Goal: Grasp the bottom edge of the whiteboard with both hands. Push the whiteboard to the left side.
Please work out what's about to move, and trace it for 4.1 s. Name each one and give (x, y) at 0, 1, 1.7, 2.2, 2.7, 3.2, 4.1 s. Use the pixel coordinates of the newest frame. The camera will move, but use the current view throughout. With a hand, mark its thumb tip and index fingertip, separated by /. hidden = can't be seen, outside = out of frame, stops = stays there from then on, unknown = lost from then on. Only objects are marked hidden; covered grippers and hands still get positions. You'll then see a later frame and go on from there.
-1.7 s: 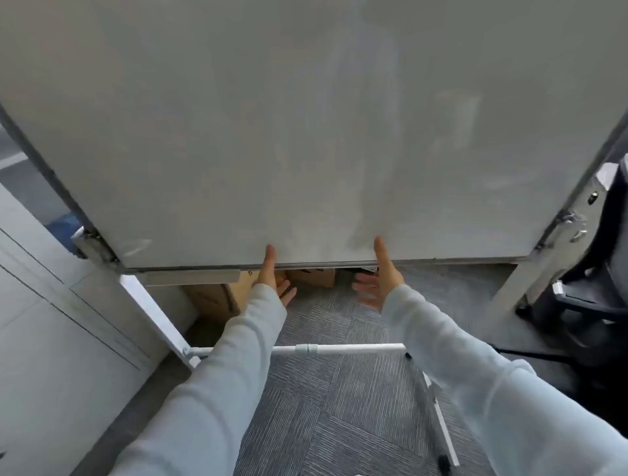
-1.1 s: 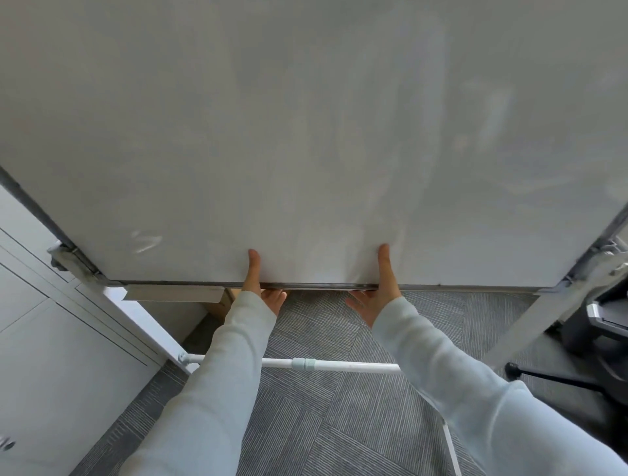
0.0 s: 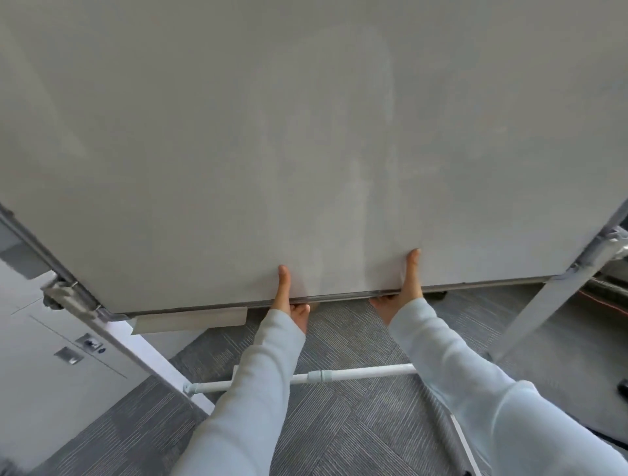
large whiteboard on wheeled stand: (326, 147) outside hidden hidden hidden hidden hidden
left hand: (285, 262)/(300, 286) outside outside unknown
right hand: (409, 245)/(386, 267) (114, 342)/(132, 370) outside outside unknown

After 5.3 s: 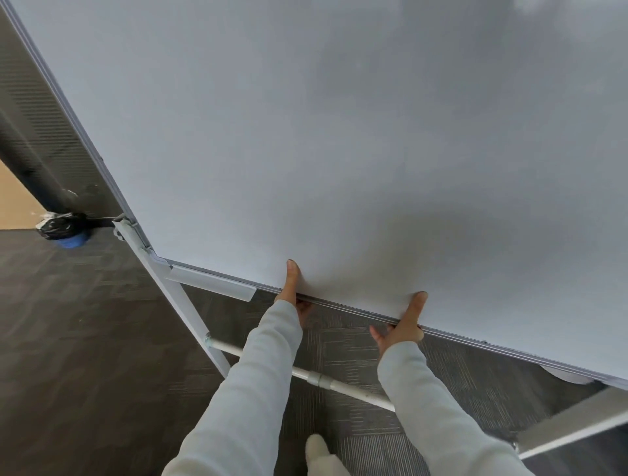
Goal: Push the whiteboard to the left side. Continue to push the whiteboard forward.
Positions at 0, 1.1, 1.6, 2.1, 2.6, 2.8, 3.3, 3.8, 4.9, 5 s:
large whiteboard on wheeled stand: (368, 157) (171, 102) (101, 93) (39, 98) outside outside outside outside outside outside
left hand: (293, 257)/(302, 277) (138, 187)/(155, 206) (79, 180)/(98, 196) (23, 170)/(49, 201) outside outside outside outside outside outside
right hand: (421, 290)/(406, 320) (225, 180)/(228, 204) (178, 160)/(176, 176) (131, 150)/(128, 161) (75, 141)/(74, 157) (58, 140)/(57, 157) (17, 143)/(15, 160) outside outside outside

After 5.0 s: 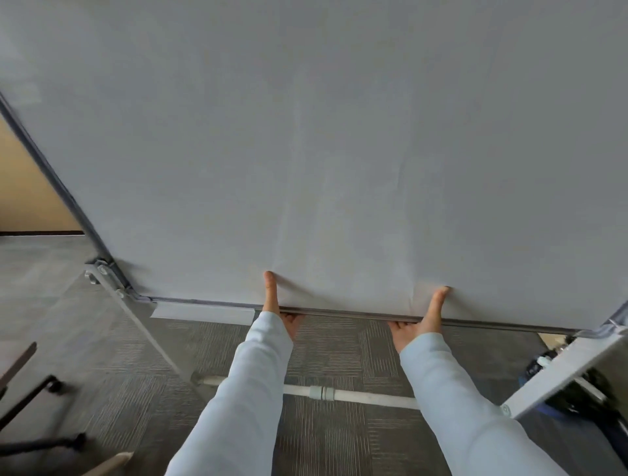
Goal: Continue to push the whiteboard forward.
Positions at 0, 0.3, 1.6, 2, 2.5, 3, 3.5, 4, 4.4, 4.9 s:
large whiteboard on wheeled stand: (345, 155) (301, 145) (165, 110) (130, 99) (89, 103) (32, 101) outside outside outside outside
left hand: (266, 268)/(289, 296) (244, 241)/(265, 267) (136, 173)/(155, 188) (107, 160)/(126, 174) (71, 155)/(89, 167) (16, 151)/(37, 168) outside outside outside outside
right hand: (442, 282)/(415, 287) (390, 241)/(372, 252) (235, 163)/(230, 174) (199, 151)/(195, 161) (159, 142)/(157, 153) (108, 138)/(105, 149) (69, 135)/(67, 146) (27, 132)/(27, 145) (9, 132)/(10, 146) outside

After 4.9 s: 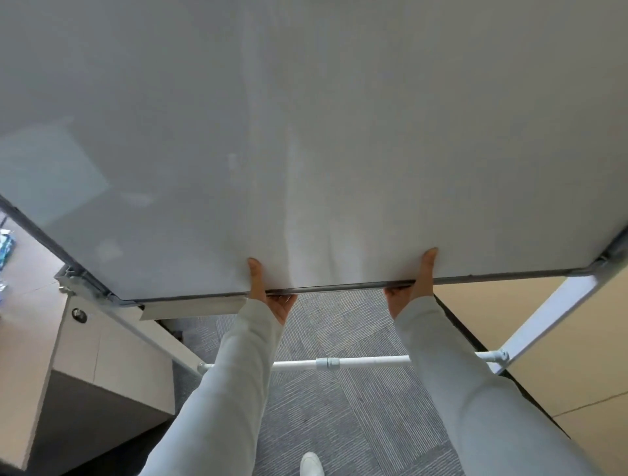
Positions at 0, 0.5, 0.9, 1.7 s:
large whiteboard on wheeled stand: (329, 141) (317, 111) (320, 97) (328, 65)
left hand: (256, 255)/(278, 266) (256, 200)/(275, 216) (261, 170)/(278, 187) (275, 124)/(287, 141)
right hand: (427, 245)/(405, 252) (398, 208)/(380, 215) (383, 184)/(374, 192) (363, 135)/(358, 149)

